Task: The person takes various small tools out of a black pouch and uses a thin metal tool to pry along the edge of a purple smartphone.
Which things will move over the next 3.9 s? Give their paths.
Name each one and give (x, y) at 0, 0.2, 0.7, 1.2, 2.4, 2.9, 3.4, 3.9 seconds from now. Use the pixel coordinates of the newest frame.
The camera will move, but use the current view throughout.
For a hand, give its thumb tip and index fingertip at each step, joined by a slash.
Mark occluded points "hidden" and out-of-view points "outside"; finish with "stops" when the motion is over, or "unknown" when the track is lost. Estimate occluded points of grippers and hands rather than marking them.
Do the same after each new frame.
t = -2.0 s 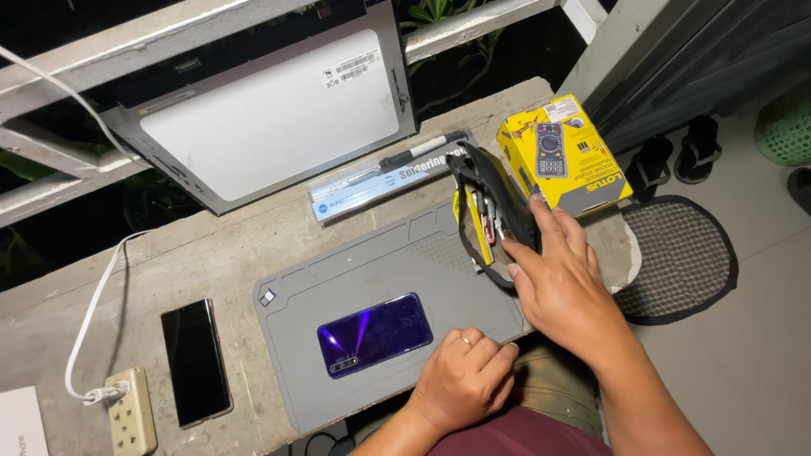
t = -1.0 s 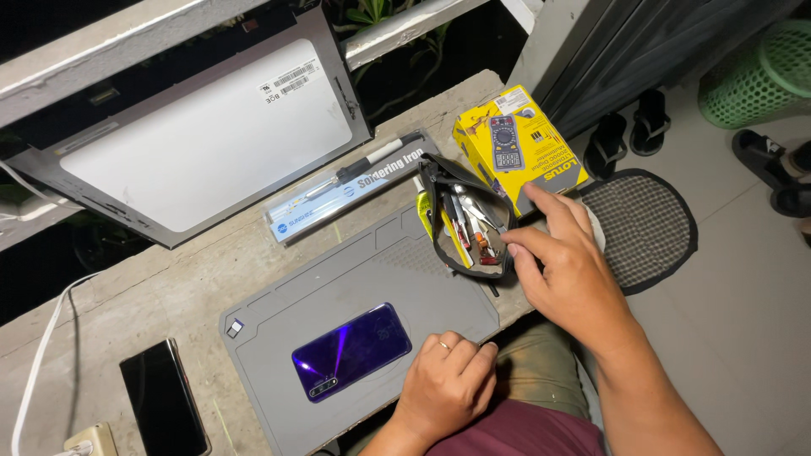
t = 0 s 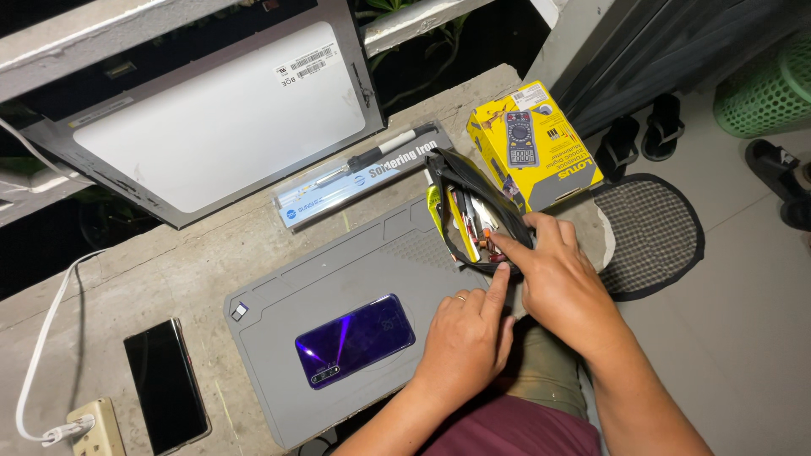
black zippered pouch: (479, 213) (478, 212) (481, 210) (478, 212) (482, 213) (476, 214) (483, 215) (512, 182)
left hand: (510, 318)/(504, 267) (510, 320)/(504, 268) (509, 319)/(506, 267) (508, 318)/(507, 266) (504, 330)/(522, 295) (506, 328)/(520, 287) (481, 316)/(491, 290) (491, 310)/(493, 290)
right hand: (540, 271)/(496, 236) (526, 266)/(487, 248) (520, 258)/(496, 218) (506, 257)/(480, 234) (551, 268)/(508, 243) (553, 267)/(511, 241) (518, 289)/(502, 240) (547, 214)/(557, 232)

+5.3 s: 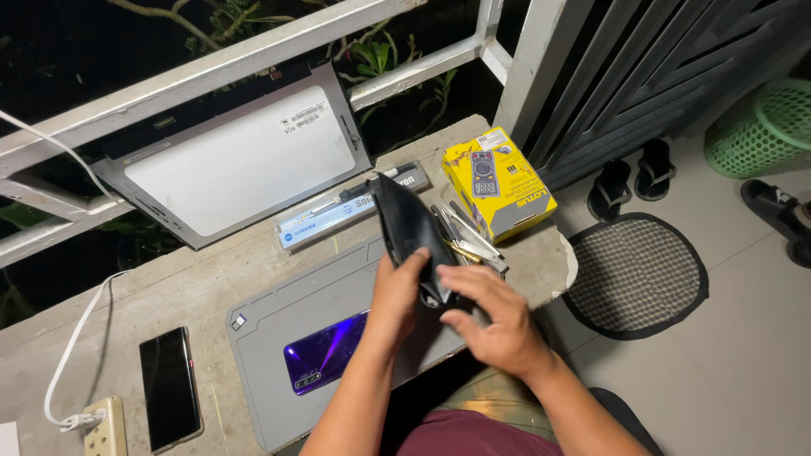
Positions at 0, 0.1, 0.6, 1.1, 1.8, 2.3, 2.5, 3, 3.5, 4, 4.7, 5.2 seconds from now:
black zippered pouch: (412, 238) (402, 243) (387, 261) (410, 264) (363, 298) (130, 383) (24, 435) outside outside stops
purple smartphone: (332, 352) (332, 352) (332, 352) (332, 352) (332, 352) (332, 352) (332, 352) (332, 352) (332, 352) (347, 349) stops
black-handled craft knife: (451, 281) (451, 281) (457, 269) (464, 274) (399, 299) (356, 342) (351, 341) (320, 354) (377, 337) (402, 332) (400, 326) (409, 306)
left hand: (424, 249)/(421, 246) (408, 253)/(408, 252) (385, 276)/(386, 273) (409, 275)/(411, 278) (363, 327)/(358, 315) (118, 435)/(126, 405) outside outside outside (359, 378)/(343, 323) (365, 381)/(350, 323) (365, 377)/(343, 318)
right hand: (437, 312)/(437, 283) (477, 276)/(469, 267) (466, 284)/(464, 271) (471, 286)/(468, 273) (425, 299)/(416, 283) (385, 332)/(375, 321) (378, 333)/(369, 321) (356, 341)/(345, 332) (407, 333)/(396, 323) (436, 333)/(414, 319) (431, 337)/(412, 335) (418, 312)/(410, 304)

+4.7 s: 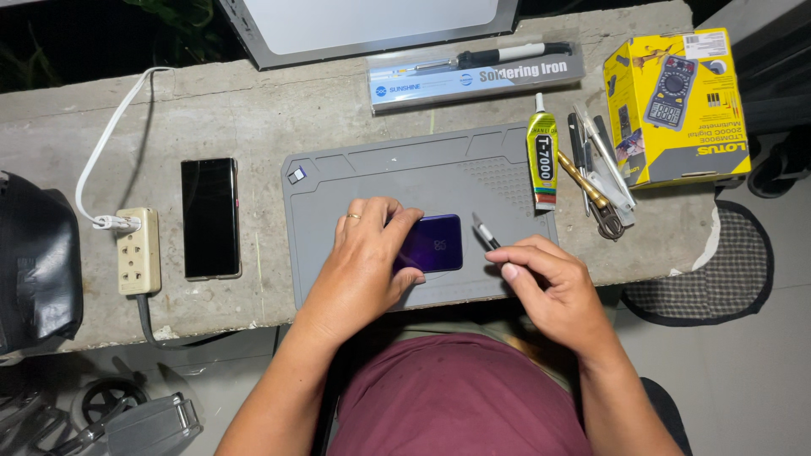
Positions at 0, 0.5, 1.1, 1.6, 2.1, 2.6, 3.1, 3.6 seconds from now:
purple smartphone: (411, 246) (410, 242) (406, 242) (403, 245) (409, 222) (431, 229) stops
black-handled craft knife: (494, 246) (514, 227) (485, 210) (488, 217) (518, 243) (522, 249) (503, 256) (505, 250)
left hand: (416, 284)/(419, 217) (416, 280)/(413, 208) (412, 281)/(411, 212) (396, 268)/(346, 200) (397, 180)/(384, 184) (437, 209)/(420, 179) (430, 201)/(408, 164) (431, 200)/(401, 165)
right hand: (508, 265)/(487, 255) (504, 233)/(493, 219) (452, 211)/(463, 205) (450, 220)/(466, 215) (482, 234)/(496, 230) (481, 235)/(487, 220) (470, 230)/(471, 221) (479, 226)/(476, 215)

